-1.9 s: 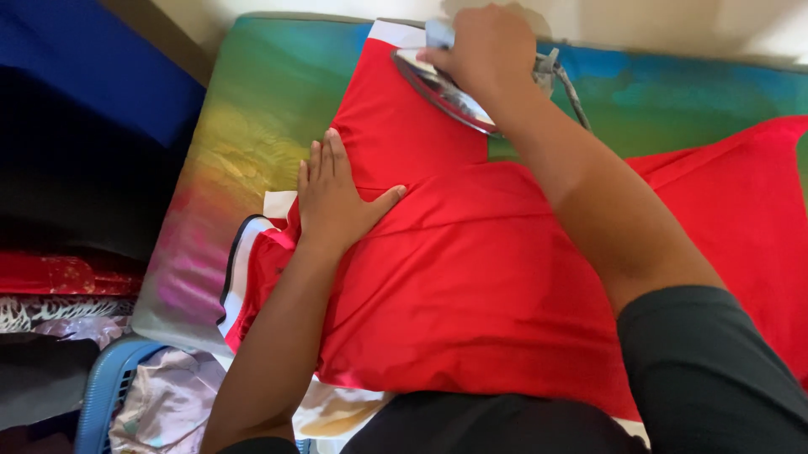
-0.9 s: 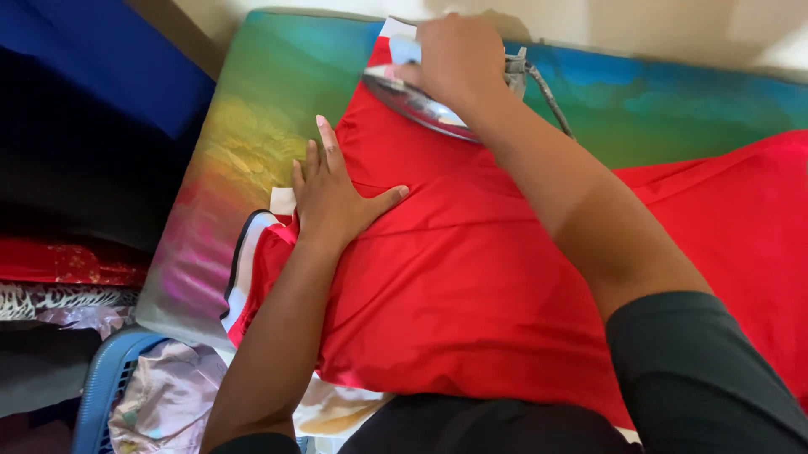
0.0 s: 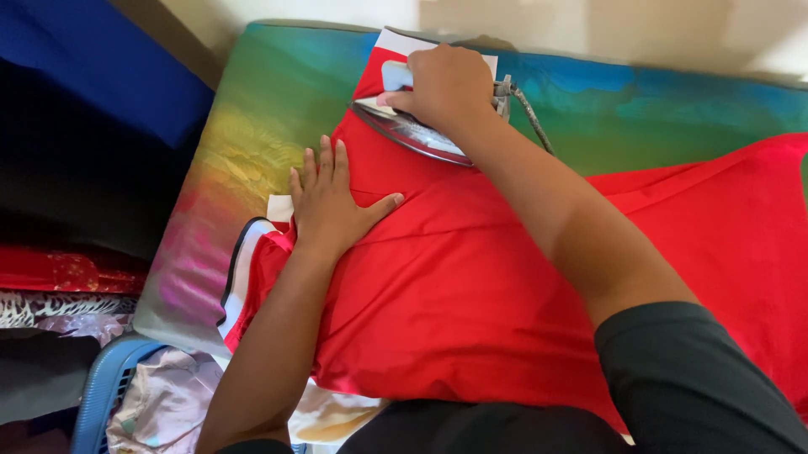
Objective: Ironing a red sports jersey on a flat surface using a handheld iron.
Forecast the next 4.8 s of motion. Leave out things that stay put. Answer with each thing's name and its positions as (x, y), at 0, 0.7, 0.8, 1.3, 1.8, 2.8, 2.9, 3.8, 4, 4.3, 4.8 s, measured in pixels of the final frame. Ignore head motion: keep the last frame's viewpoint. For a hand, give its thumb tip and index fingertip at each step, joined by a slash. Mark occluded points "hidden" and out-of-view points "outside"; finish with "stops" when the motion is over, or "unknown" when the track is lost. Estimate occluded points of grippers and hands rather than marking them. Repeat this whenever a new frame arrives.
silver iron with grey handle: (429, 120) (473, 105) (493, 106) (672, 121) outside outside stops
red sports jersey: (505, 277) (505, 277) (505, 277) (505, 277) (505, 277) (515, 281) (516, 261) (544, 228) (555, 236) stops
left hand: (401, 194)/(338, 141) (402, 195)/(342, 139) (401, 195)/(342, 139) (403, 198)/(346, 141) (402, 196)/(327, 138) (333, 130)/(331, 130) (321, 91)/(316, 95) (338, 29)/(323, 53) (332, 73)/(314, 85) (342, 71)/(304, 39) (455, 155)/(420, 111)
right hand: (377, 97)/(423, 81) (426, 75)/(474, 58) (446, 74)/(496, 60) (605, 87)/(667, 74) outside outside/(791, 154) outside outside outside (793, 176)/outside (698, 203)/(734, 167)

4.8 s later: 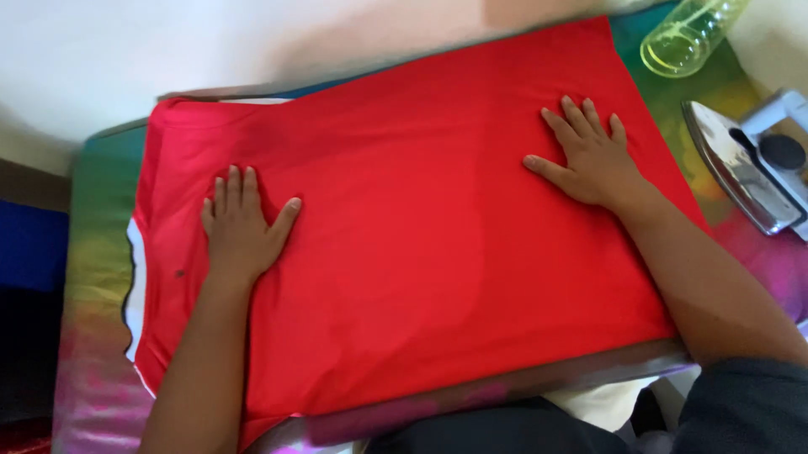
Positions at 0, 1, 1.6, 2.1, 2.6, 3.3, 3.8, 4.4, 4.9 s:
silver iron with grey handle: (755, 161) (755, 161) (755, 161) (755, 161) (755, 161) (713, 172) (509, 211) (533, 97) (618, 84)
left hand: (298, 202)/(251, 173) (299, 196)/(247, 165) (359, 159)/(327, 123) (351, 144)/(317, 116) (315, 172)/(261, 147) (541, 345)/(532, 277) (545, 381)/(555, 312) (543, 380)/(558, 314) (542, 387)/(559, 317)
right hand: (526, 157)/(545, 112) (526, 163)/(548, 114) (391, 166)/(405, 111) (542, 130)/(569, 81) (694, 94)/(739, 65) (655, 114)/(728, 121) (469, 185)/(506, 157) (490, 64)/(543, 46) (580, 40)/(635, 4)

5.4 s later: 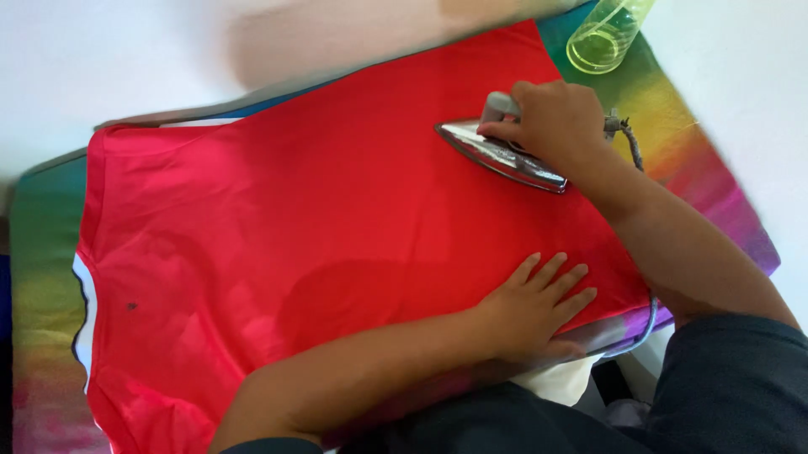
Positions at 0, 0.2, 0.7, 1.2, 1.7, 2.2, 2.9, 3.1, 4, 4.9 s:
silver iron with grey handle: (520, 149) (541, 116) (478, 123) (313, 210) (236, 208) (184, 211) (163, 183) (166, 177) (147, 203) (147, 217)
left hand: (584, 349)/(594, 291) (584, 354)/(598, 291) (473, 301)/(474, 249) (180, 251)/(143, 227) (169, 265)/(122, 239) (164, 265)/(116, 240) (151, 260)/(111, 235) (156, 255)/(116, 228) (76, 261)/(71, 236) (66, 262)/(68, 235)
right hand: (479, 131)/(529, 112) (496, 93)/(548, 77) (481, 84)/(529, 63) (350, 182)/(379, 153) (229, 195)/(264, 163) (150, 210)/(176, 171) (132, 141)/(144, 138) (122, 154)/(148, 132) (104, 195)/(137, 164) (118, 215)/(140, 177)

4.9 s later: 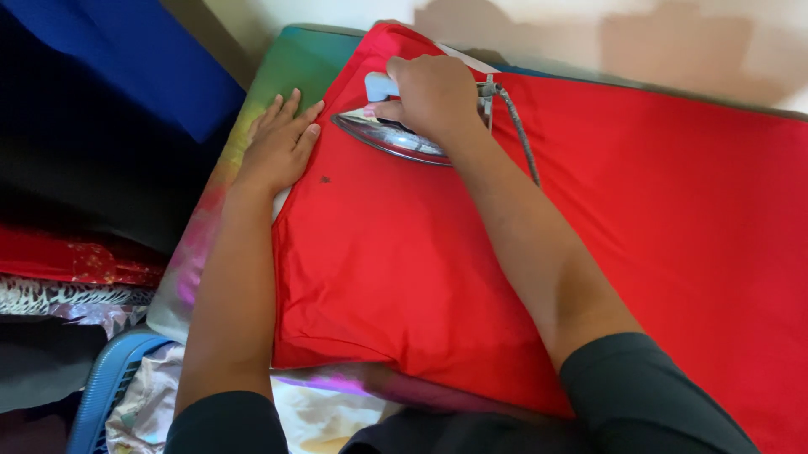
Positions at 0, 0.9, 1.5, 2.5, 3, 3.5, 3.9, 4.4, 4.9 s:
silver iron with grey handle: (407, 129) (418, 145) (422, 156) (433, 180) (463, 227) (545, 180) (683, 173) (678, 157) (553, 188)
right hand: (370, 110)/(406, 89) (376, 141)/(420, 118) (383, 157)/(420, 131) (392, 180)/(433, 152) (429, 238)/(469, 210) (516, 141)/(561, 141) (668, 121)/(723, 143) (672, 99)/(715, 126) (530, 150)/(564, 144)

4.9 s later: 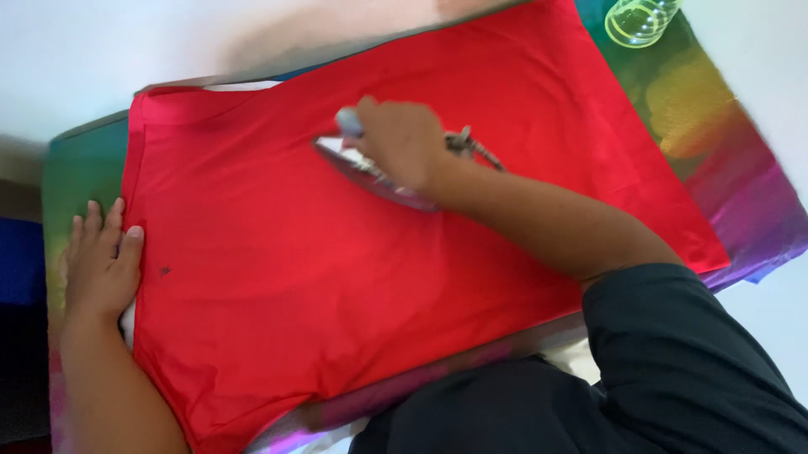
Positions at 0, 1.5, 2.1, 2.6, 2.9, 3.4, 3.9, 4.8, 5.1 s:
silver iron with grey handle: (385, 164) (504, 133) (605, 77) (454, 190) (463, 211) (444, 143) (443, 95) (443, 90) (437, 93)
left hand: (134, 224)/(118, 201) (136, 223)/(121, 199) (143, 229)/(126, 201) (138, 232)/(124, 206) (137, 235)/(122, 207) (132, 236)/(117, 210) (130, 234)/(115, 207) (302, 70)/(290, 62) (319, 70)/(315, 81)
right hand: (343, 144)/(369, 123) (465, 103)/(509, 89) (581, 34)/outside (428, 194)/(461, 159) (452, 226)/(474, 196) (411, 142)/(447, 111) (400, 74)/(420, 23) (398, 66)/(419, 21) (394, 78)/(432, 50)

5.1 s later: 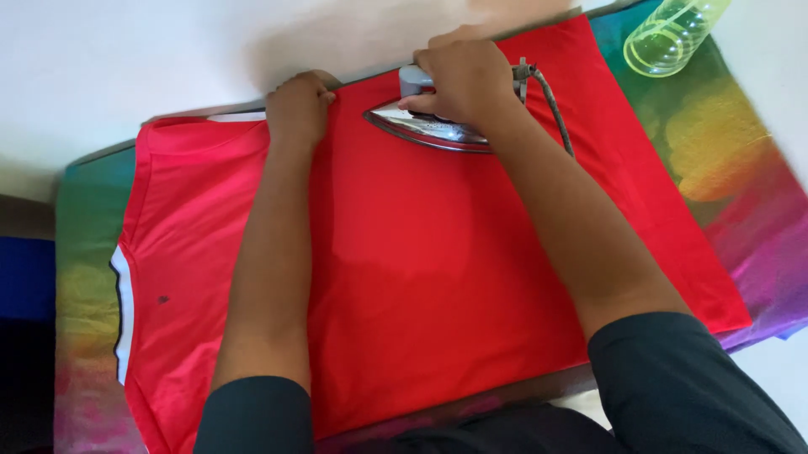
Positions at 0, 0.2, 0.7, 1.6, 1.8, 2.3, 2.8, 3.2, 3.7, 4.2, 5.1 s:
silver iron with grey handle: (442, 119) (444, 116) (458, 106) (594, 93) (607, 94) (606, 93) (567, 118) (597, 108) (729, 155) (754, 148) (754, 148)
left hand: (329, 94)/(325, 104) (317, 82)/(316, 67) (380, 118)/(368, 97) (397, 118)/(369, 90) (396, 118)/(370, 90) (322, 144)/(301, 114) stops
right hand: (401, 104)/(438, 78) (402, 101)/(436, 76) (416, 80)/(444, 57) (561, 47)/(612, 49) (583, 42)/(630, 47) (581, 44)/(627, 58) (530, 81)/(576, 75) (571, 60)/(617, 70) (704, 102)/(767, 130) (598, 33)/(596, 28) (531, 36)/(544, 14)

